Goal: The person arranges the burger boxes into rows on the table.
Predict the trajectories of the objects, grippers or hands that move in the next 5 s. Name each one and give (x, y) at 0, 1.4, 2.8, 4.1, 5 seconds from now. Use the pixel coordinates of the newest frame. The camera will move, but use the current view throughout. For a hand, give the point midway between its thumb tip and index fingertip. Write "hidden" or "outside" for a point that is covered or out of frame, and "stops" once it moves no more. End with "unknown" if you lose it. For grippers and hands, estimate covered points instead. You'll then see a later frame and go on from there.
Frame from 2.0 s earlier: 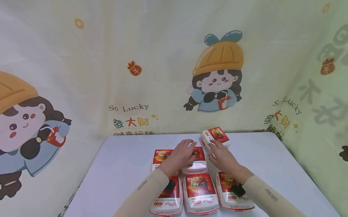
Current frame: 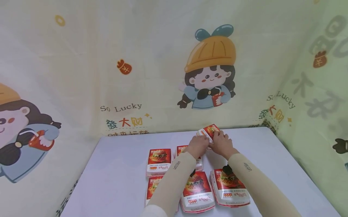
red and white burger box: (210, 134) (209, 129) (195, 134) (203, 143) (210, 145)
left hand: (206, 146) (202, 139) (194, 138) (200, 145) (208, 148)
right hand: (213, 140) (211, 133) (196, 139) (205, 148) (211, 149)

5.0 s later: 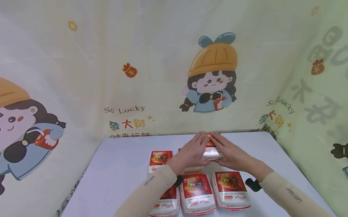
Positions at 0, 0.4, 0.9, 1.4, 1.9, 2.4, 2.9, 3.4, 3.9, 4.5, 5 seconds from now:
red and white burger box: (212, 147) (214, 148) (218, 151) (218, 152) (218, 154) (217, 156) (216, 158) stops
left hand: (210, 150) (213, 152) (217, 155) (218, 157) (218, 160) (217, 163) (216, 165) (217, 165) (218, 166) (216, 168) (215, 163)
right hand: (213, 151) (217, 152) (221, 154) (222, 156) (221, 158) (220, 160) stops

